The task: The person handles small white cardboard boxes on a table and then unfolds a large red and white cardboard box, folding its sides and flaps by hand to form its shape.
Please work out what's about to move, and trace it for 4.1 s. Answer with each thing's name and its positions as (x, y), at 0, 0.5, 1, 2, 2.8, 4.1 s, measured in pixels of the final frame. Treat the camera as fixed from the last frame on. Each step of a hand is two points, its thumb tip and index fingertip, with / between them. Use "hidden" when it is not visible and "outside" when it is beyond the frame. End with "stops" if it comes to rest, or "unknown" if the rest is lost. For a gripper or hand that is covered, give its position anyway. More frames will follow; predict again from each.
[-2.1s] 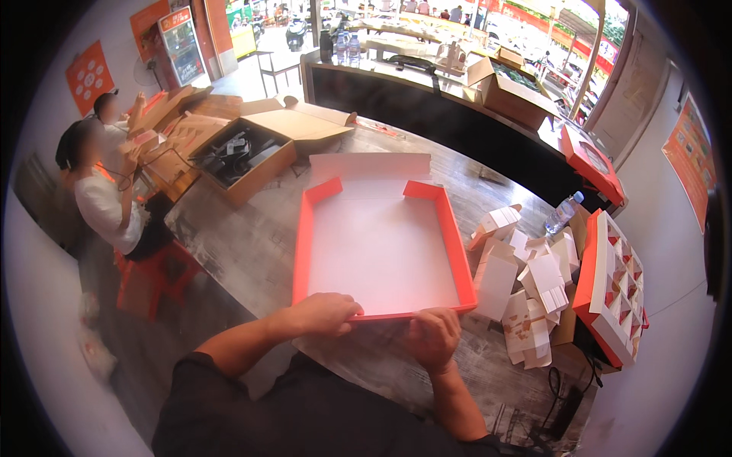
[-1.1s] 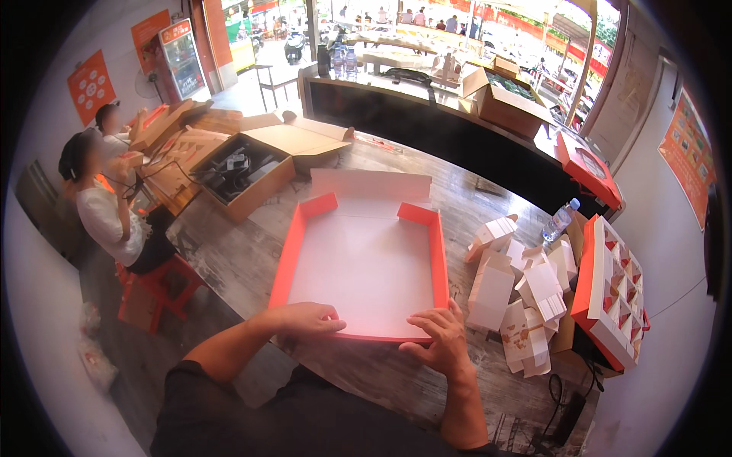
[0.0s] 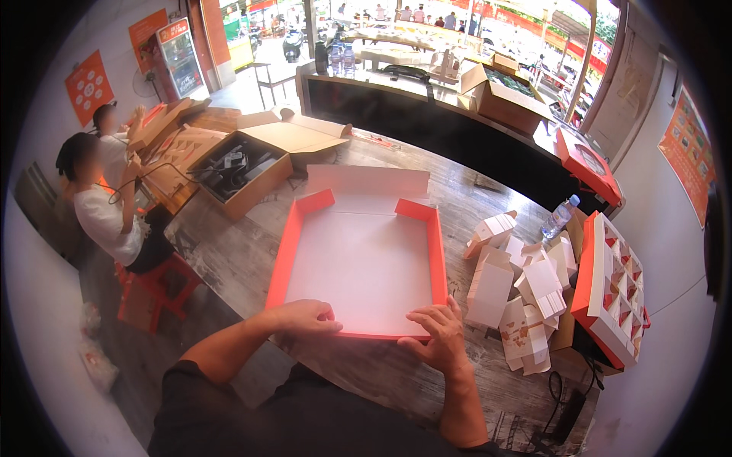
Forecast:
left hand: (339, 328)/(327, 325) (342, 325)/(326, 326) (332, 323)/(308, 326) stops

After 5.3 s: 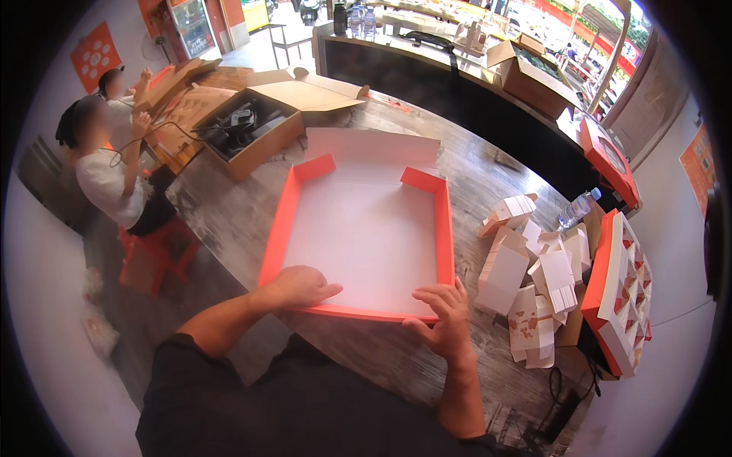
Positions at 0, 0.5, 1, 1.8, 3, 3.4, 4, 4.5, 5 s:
left hand: (340, 289)/(314, 297) (343, 294)/(324, 297) (279, 261)/(266, 252) (267, 257)/(261, 266) (279, 253)/(278, 251) (298, 274)/(292, 255) (360, 317)/(343, 308) (358, 313)/(351, 299) (347, 304)/(344, 300)
right hand: (409, 315)/(421, 293) (437, 284)/(449, 252) (435, 283)/(451, 246) (434, 285)/(449, 250) (369, 325)/(354, 307) (360, 341)/(354, 310) (367, 301)/(363, 272) (388, 278)/(388, 254) (389, 281)/(387, 257)

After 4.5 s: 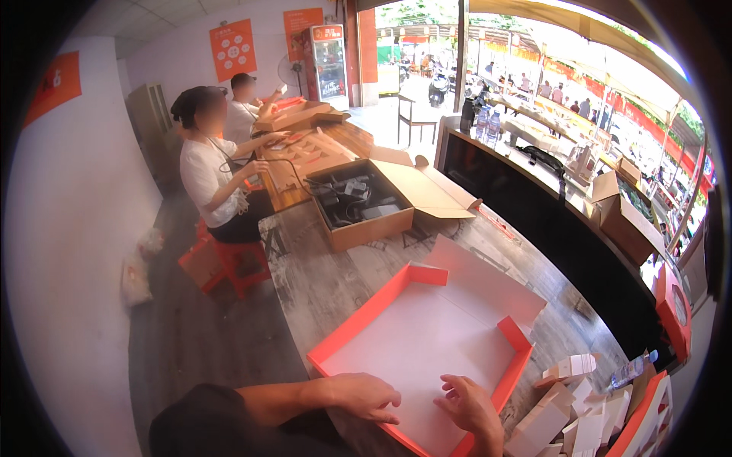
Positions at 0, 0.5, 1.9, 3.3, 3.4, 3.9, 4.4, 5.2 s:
left hand: (394, 421)/(392, 404) (387, 409)/(386, 403) (385, 408)/(387, 405) (390, 414)/(392, 404) stops

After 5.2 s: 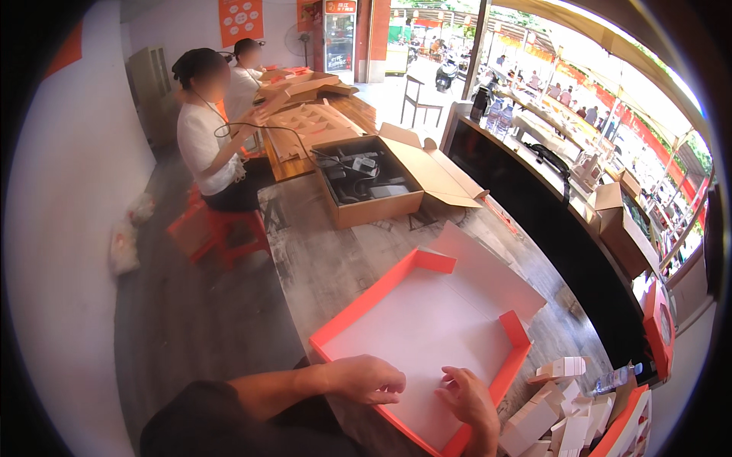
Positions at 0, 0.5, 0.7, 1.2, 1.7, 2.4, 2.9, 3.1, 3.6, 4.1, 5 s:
large red and white cardboard box: (430, 335) (430, 335) (430, 335) (430, 335) (430, 335) (430, 335) (429, 334) (429, 335) (424, 335) (415, 344) (422, 342)
left hand: (393, 399)/(394, 390) (394, 400)/(394, 391) (392, 397)/(390, 392) (389, 396)/(386, 393) (388, 396)/(386, 392) (390, 401)/(394, 394) (387, 408)/(391, 392) (380, 408)/(387, 388) (366, 397)/(369, 375) (352, 421)/(359, 395) (346, 406)/(366, 394)
right hand: (439, 392)/(445, 371) (437, 392)/(445, 372) (436, 392)/(445, 372) (436, 392)/(445, 371) (436, 392)/(444, 371) (439, 392)/(445, 372) (442, 392)/(450, 368) (442, 393)/(450, 368) (445, 390)/(454, 367) (508, 350)/(522, 333) (521, 360)/(522, 351)

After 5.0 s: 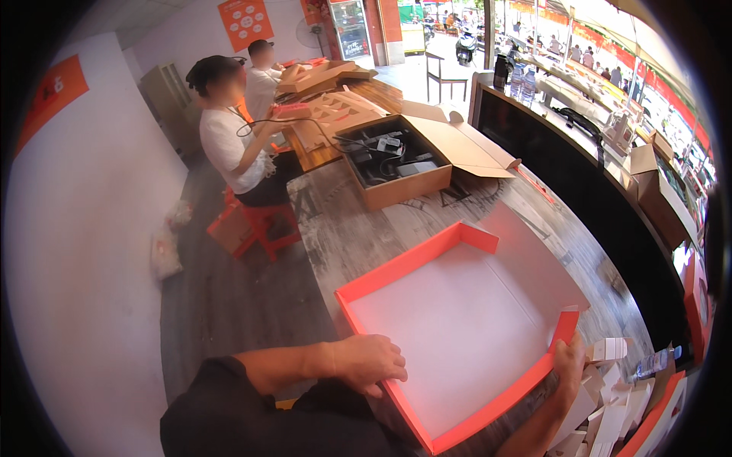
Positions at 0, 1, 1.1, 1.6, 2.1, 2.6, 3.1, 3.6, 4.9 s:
left hand: (379, 392)/(400, 379) (395, 395)/(393, 372) (408, 390)/(389, 369) (414, 383)/(389, 365) stops
right hand: (562, 341)/(563, 331) (484, 325)/(493, 297) (483, 325)/(493, 299) (550, 296)/(555, 281) (460, 347)/(468, 322) (447, 368)/(456, 342) (442, 373)/(448, 347) (443, 373)/(449, 348) (442, 404)/(441, 364)

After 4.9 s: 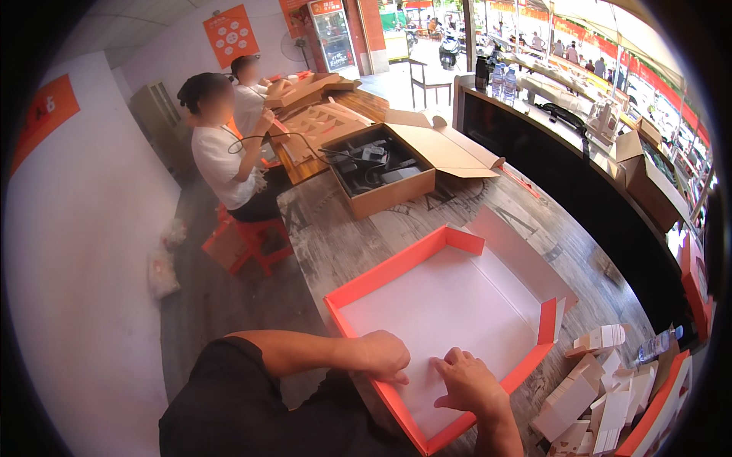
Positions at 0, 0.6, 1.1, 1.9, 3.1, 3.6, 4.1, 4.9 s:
left hand: (405, 382)/(385, 370) (411, 389)/(390, 375) (415, 408)/(384, 389) (408, 408)/(387, 393) (420, 400)/(393, 390) (355, 280)/(347, 267) (355, 273)/(338, 279) (352, 273)/(341, 268)
right hand: (440, 403)/(436, 364) (437, 400)/(435, 363) (435, 398)/(435, 364) (436, 395)/(436, 361) (436, 392)/(437, 360) (435, 389)/(440, 362) (436, 388)/(437, 357) (381, 402)/(390, 385)

